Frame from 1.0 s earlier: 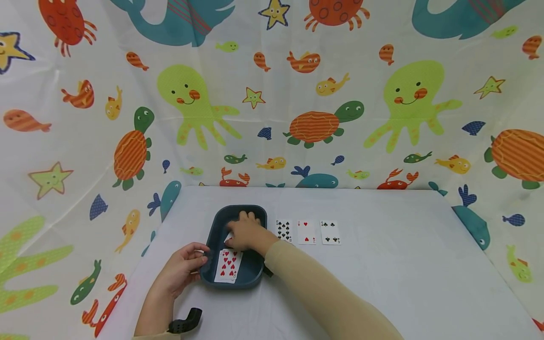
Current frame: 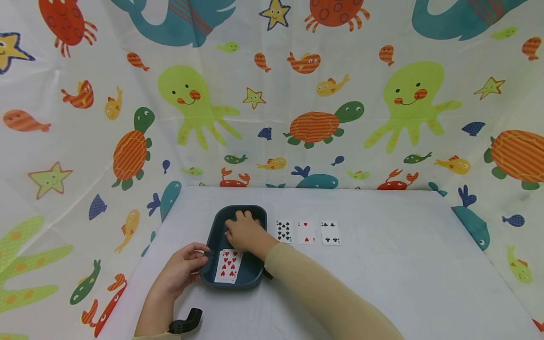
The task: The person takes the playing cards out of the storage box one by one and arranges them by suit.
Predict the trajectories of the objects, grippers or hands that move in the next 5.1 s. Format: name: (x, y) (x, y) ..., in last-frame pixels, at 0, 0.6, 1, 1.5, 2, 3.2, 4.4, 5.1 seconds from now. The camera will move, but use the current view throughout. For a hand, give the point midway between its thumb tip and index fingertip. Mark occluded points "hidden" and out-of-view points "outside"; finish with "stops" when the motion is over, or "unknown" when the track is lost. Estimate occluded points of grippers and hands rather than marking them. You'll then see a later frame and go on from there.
six of diamonds playing card: (228, 232) (222, 234) (233, 232) (265, 225) (302, 233) (351, 233) stops
right hand: (220, 231) (213, 235) (223, 233) (253, 230) (294, 234) (342, 240) (331, 236) (286, 237)

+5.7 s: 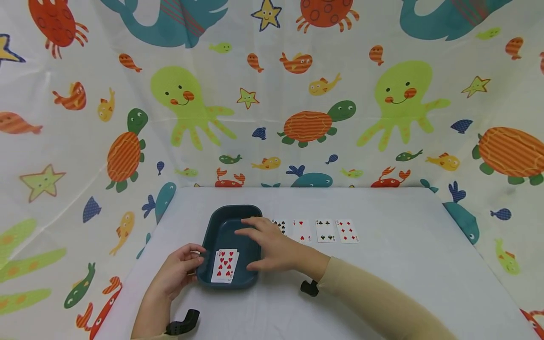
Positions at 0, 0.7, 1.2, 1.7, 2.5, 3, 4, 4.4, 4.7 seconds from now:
nine of hearts playing card: (224, 265) (224, 265) (224, 265) (220, 268) (219, 266) (220, 260) (224, 250) (234, 248) (251, 245)
right hand: (235, 251) (211, 259) (210, 264) (212, 267) (212, 265) (210, 259) (214, 252) (225, 248) (241, 247)

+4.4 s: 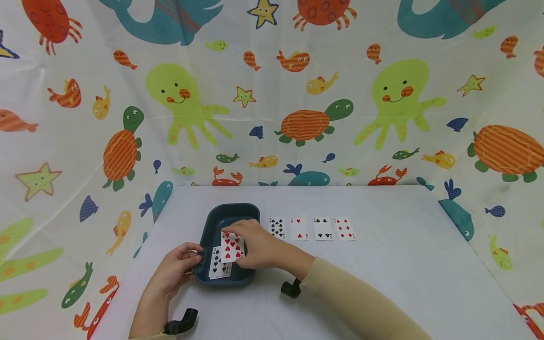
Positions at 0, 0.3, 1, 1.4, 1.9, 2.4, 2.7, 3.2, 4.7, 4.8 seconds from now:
nine of hearts playing card: (232, 246) (248, 243) (284, 250) (298, 256) (301, 260) (300, 261) (300, 255) stops
right hand: (222, 247) (239, 246) (276, 252) (292, 258) (295, 263) (293, 261) (288, 260) (267, 254) (207, 254) (206, 256)

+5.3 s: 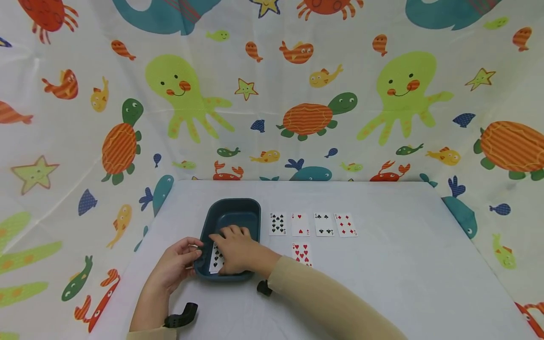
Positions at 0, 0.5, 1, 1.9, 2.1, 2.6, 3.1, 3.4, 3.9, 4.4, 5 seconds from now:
eight of spades playing card: (218, 259) (217, 259) (217, 252) (217, 244) (219, 241) (231, 234) (230, 239) (228, 244) (230, 241) (238, 239) (257, 236)
right hand: (206, 256) (208, 259) (209, 253) (208, 243) (209, 241) (222, 234) (221, 238) (219, 243) (220, 240) (227, 238) (248, 238)

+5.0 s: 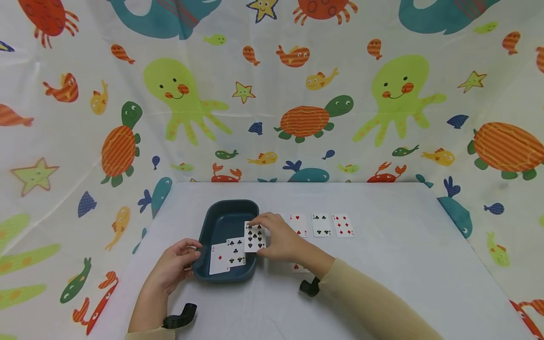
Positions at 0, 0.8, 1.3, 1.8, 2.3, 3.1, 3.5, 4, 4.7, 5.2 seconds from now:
eight of spades playing card: (255, 237) (277, 245) (276, 254) (279, 249) stops
right hand: (247, 239) (270, 249) (268, 257) (265, 256) (263, 254) (242, 246) (229, 246) (219, 249) stops

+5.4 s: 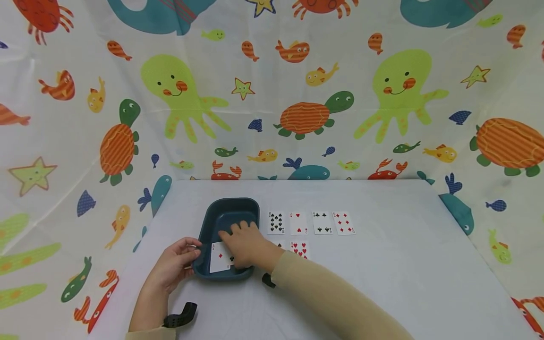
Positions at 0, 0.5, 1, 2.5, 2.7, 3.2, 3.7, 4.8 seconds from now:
five of clubs playing card: (230, 256) (230, 256) (230, 256) (227, 248) (227, 247) (231, 245) (245, 237) (298, 234)
right hand: (219, 251) (220, 253) (219, 254) (213, 247) (212, 246) (217, 243) (233, 235) (289, 233)

